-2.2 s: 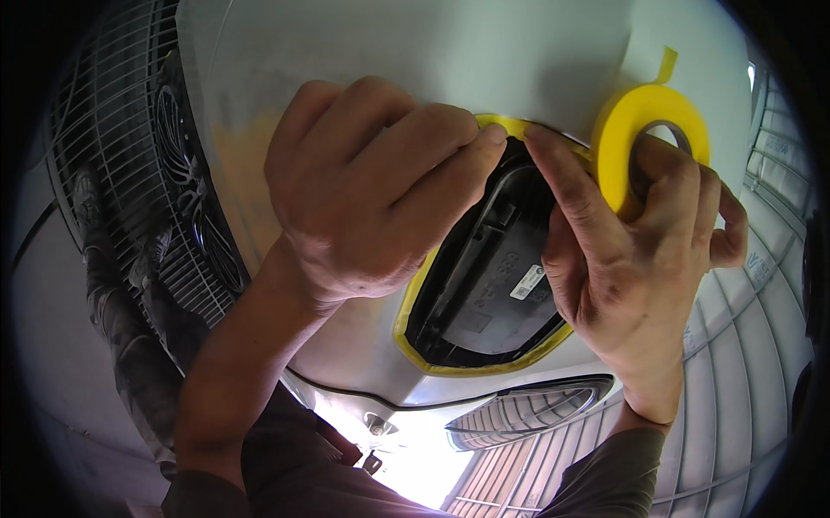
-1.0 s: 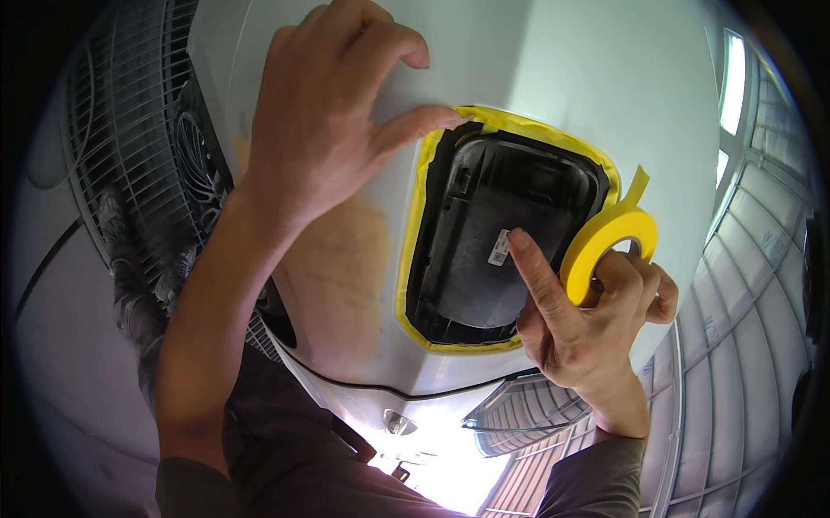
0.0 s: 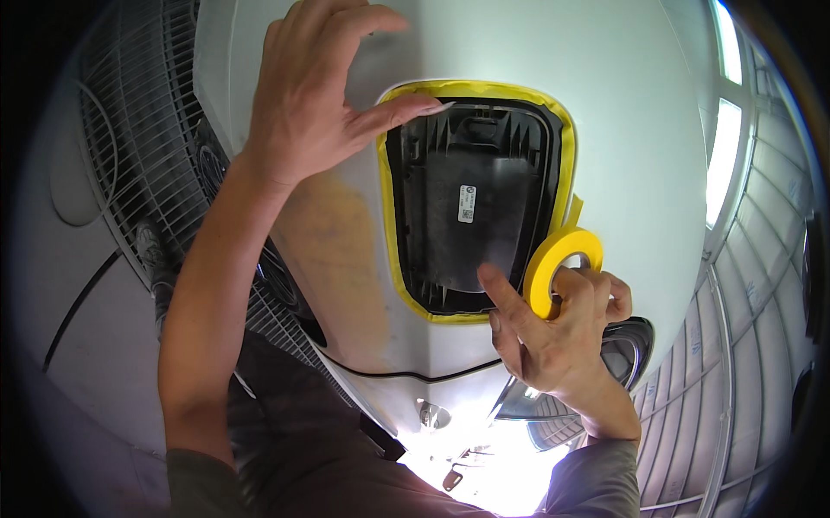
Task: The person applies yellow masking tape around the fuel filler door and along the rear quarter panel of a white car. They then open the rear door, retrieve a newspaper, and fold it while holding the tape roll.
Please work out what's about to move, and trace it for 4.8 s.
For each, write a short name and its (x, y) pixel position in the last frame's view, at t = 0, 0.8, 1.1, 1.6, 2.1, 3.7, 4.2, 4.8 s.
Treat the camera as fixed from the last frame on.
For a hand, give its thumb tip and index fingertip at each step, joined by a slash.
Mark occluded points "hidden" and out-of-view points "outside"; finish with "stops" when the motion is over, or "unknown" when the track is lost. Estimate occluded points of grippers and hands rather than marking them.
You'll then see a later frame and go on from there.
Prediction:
yellow masking tape roll: (564, 272) (523, 374) (484, 415) (433, 435) (367, 462) (420, 478) (609, 389) (624, 447)
black hinged fuel flap: (472, 205) (472, 205) (472, 205) (472, 205) (461, 210) (440, 409) (461, 417) (461, 417)
white fuel door cover: hidden hidden hidden hidden hidden (622, 433) (603, 430) (637, 423)
left hand: (433, 98)/(403, 25) (362, 93)/(376, 23) (347, 94)/(356, 21) (328, 90)/(357, 21) (438, 229)/(480, 225) (453, 437)/(452, 420) (453, 498)/(477, 487) (467, 482)/(492, 472)
right hand: (494, 313)/(485, 275) (473, 403)/(477, 376) (436, 441)/(447, 416) (393, 461)/(405, 441) (332, 475)/(350, 454) (450, 458)/(434, 453) (622, 378)/(616, 381) (635, 434)/(633, 436)

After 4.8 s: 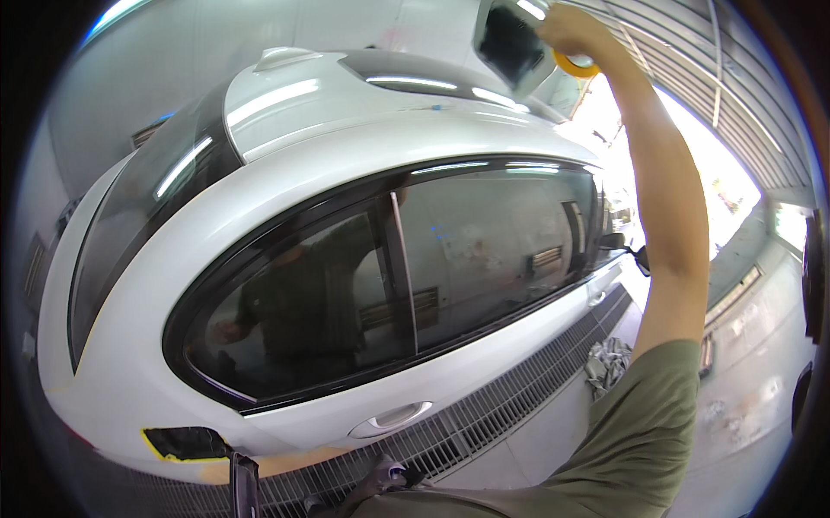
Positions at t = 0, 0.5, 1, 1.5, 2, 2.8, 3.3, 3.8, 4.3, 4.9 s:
yellow masking tape roll: (577, 60) outside outside outside outside outside outside hidden hidden hidden
black hinged fuel flap: (244, 487) (244, 487) (244, 487) (244, 487) (246, 484) (255, 500) (259, 497) (262, 497) (279, 492) hidden
white fuel door cover: (511, 45) outside outside outside outside (257, 511) (264, 504) (260, 501) (269, 497) (196, 442)
left hand: outside/(234, 514) (213, 495)/(198, 467) outside outside (255, 510)/(241, 478) (263, 517)/(253, 482) outside/(261, 488) outside/(272, 510) outside/(270, 515) (177, 449)/(156, 440)
right hand: (546, 40)/(554, 41) outside/(526, 512) outside outside (308, 502)/(291, 500) (290, 489)/(285, 504) (299, 492)/(299, 491) (288, 496)/(286, 499) (290, 483)/(290, 484) (257, 498)/(247, 468)

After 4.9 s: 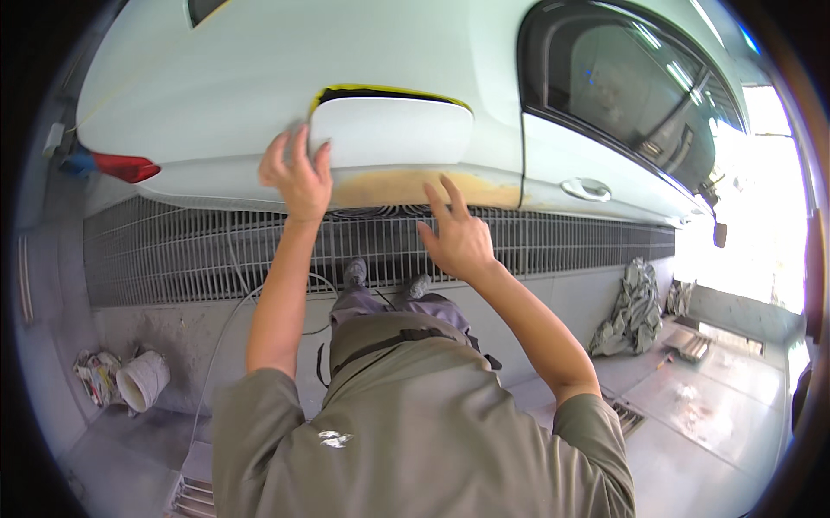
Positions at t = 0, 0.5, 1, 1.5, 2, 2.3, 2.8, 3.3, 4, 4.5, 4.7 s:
left hand: (329, 145)/(303, 127) (393, 168)/(389, 150) (400, 159)/(392, 138) (332, 282)/(327, 274) (337, 283)/(337, 295) (353, 289)/(345, 283) (387, 265)/(384, 256) (355, 154)/(357, 128) (374, 201)/(384, 193) (404, 150)/(409, 142) (400, 144)/(406, 139)
right hand: (425, 227)/(428, 186) (390, 197)/(386, 183) (391, 190)/(389, 176) (466, 292)/(473, 287) (455, 357)/(454, 358) (480, 344)/(475, 344) (470, 352)/(466, 354) (493, 344)/(489, 345) (472, 341)/(468, 340) (483, 330)/(479, 330) (486, 332)/(481, 332)

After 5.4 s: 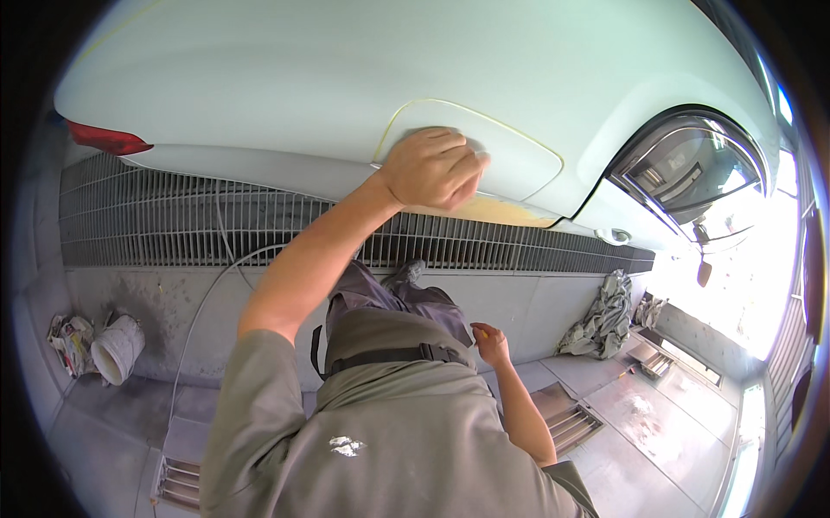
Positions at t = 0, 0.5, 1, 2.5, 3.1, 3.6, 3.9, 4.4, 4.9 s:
yellow masking tape roll: hidden hidden (434, 326) (401, 118) (403, 107) (398, 129) (380, 139) (392, 135) (396, 133)
white fuel door cover: (469, 149) (479, 193) (547, 274) hidden hidden hidden hidden hidden hidden
left hand: (483, 192)/(491, 188) (456, 247)/(421, 190) (439, 356)/(471, 334) (479, 124)/(485, 118) (485, 111)/(490, 113) (443, 64)/(444, 78) (449, 61)/(443, 83) (442, 66)/(435, 85) (434, 67)/(427, 87)
right hand: (476, 329)/(471, 327) (482, 328)/(477, 322) (418, 328)/(430, 312) (378, 112)/(414, 89) (388, 94)/(415, 79) (400, 114)/(419, 111) (366, 119)/(395, 110) (366, 115)/(394, 104) (375, 112)/(375, 113)

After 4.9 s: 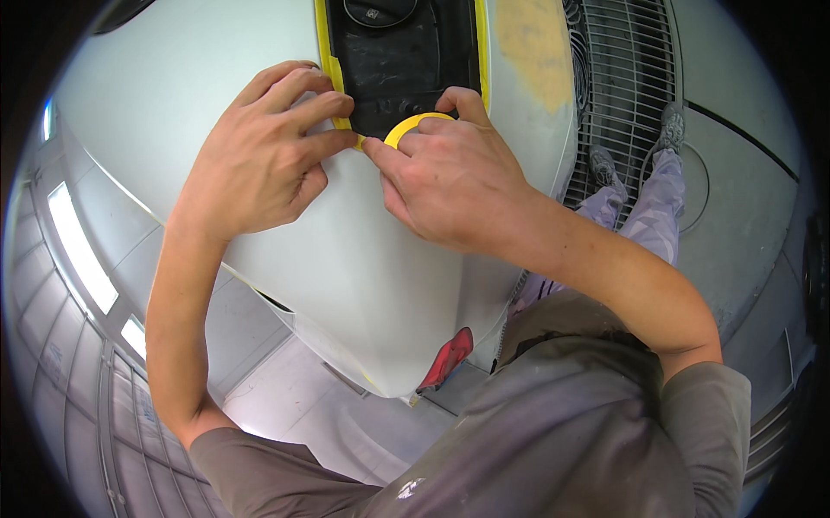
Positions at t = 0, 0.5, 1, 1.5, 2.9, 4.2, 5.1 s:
yellow masking tape roll: (418, 132) (419, 134) (504, 126) hidden hidden hidden hidden
left hand: (309, 153)/(341, 135) (320, 166)/(345, 146) (328, 163)/(347, 148) (361, 170)/(383, 142) (452, 153)/(467, 128) (475, 151)/(476, 104) (496, 137)/(482, 85)
right hand: (390, 173)/(398, 165) (392, 180)/(400, 164) (470, 143)/(482, 141) (468, 126)/(483, 133) (497, 110)/(492, 114) (482, 70)/(491, 75) (474, 33)/(477, 30)

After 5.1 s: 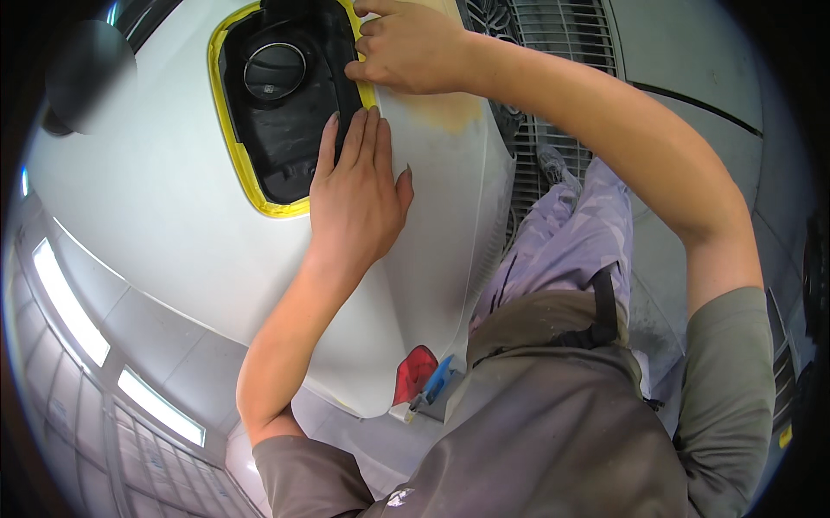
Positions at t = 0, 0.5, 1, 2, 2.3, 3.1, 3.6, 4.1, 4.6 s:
yellow masking tape roll: hidden hidden (438, 132) (403, 170) (359, 249) (314, 192) (314, 194) (342, 232) (351, 210)
left hand: (404, 174)/(384, 126) (410, 146)/(375, 100) (437, 285)/(443, 242) (405, 293)/(400, 261) (338, 264)/(329, 240) (250, 145)/(253, 138) (251, 214)/(264, 179) (245, 242)/(266, 185) (242, 254)/(266, 194)
right hand: (373, 75)/(377, 70) (366, 52)/(371, 52) (445, 140)/(412, 117) (414, 219)/(373, 207) (397, 286)/(357, 295) (307, 231)/(280, 188) (301, 236)/(283, 197) (326, 277)/(309, 240) (333, 254)/(316, 223)

